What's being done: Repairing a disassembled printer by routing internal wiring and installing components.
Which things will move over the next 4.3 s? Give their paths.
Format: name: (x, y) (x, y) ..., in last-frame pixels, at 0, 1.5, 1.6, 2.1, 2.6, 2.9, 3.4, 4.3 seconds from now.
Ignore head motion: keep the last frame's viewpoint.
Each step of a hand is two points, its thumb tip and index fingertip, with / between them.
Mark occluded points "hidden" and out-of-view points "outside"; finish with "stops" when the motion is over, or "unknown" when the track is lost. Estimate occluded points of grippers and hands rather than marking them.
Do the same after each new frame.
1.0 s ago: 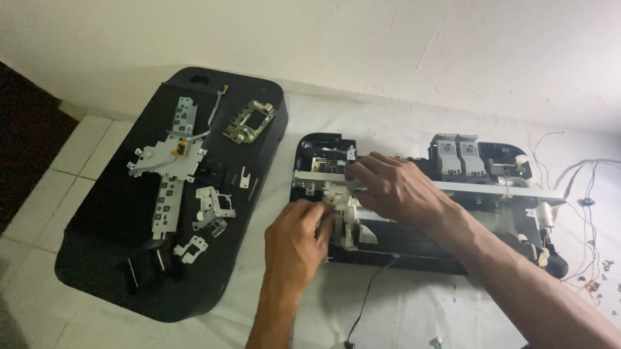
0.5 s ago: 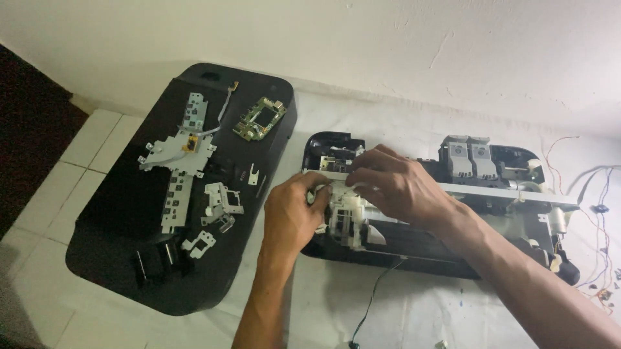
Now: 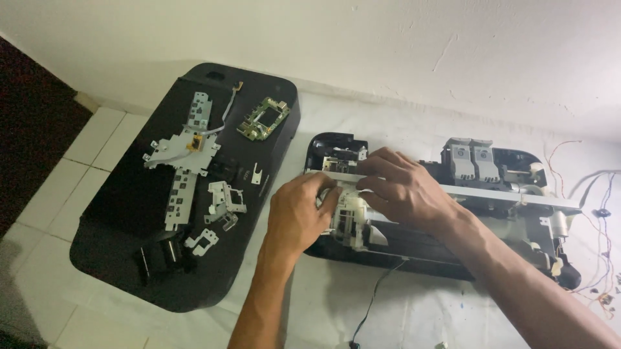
left hand: (341, 190)/(337, 187) (333, 193)/(332, 185) (334, 195)/(332, 189) (337, 193)/(338, 186) (335, 191)/(337, 186) stops
right hand: (357, 192)/(363, 190) (360, 187)/(351, 185) (361, 188)/(353, 190) (357, 185)/(356, 183) (352, 184)/(350, 184) (349, 183)/(351, 183) (350, 185)/(351, 182) (349, 189)/(350, 188)

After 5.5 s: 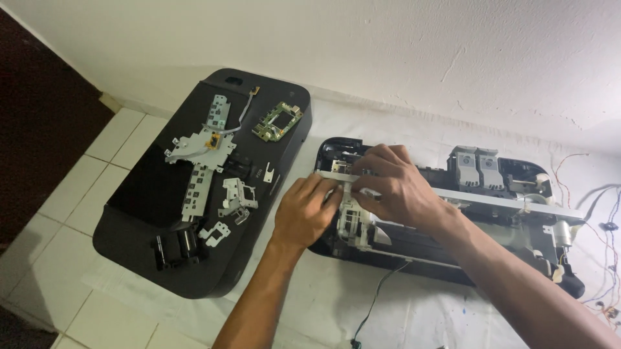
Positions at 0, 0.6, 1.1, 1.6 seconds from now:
right hand: (353, 193)/(358, 192) (353, 191)/(356, 188) (356, 192)/(358, 186) (356, 189)/(360, 171)

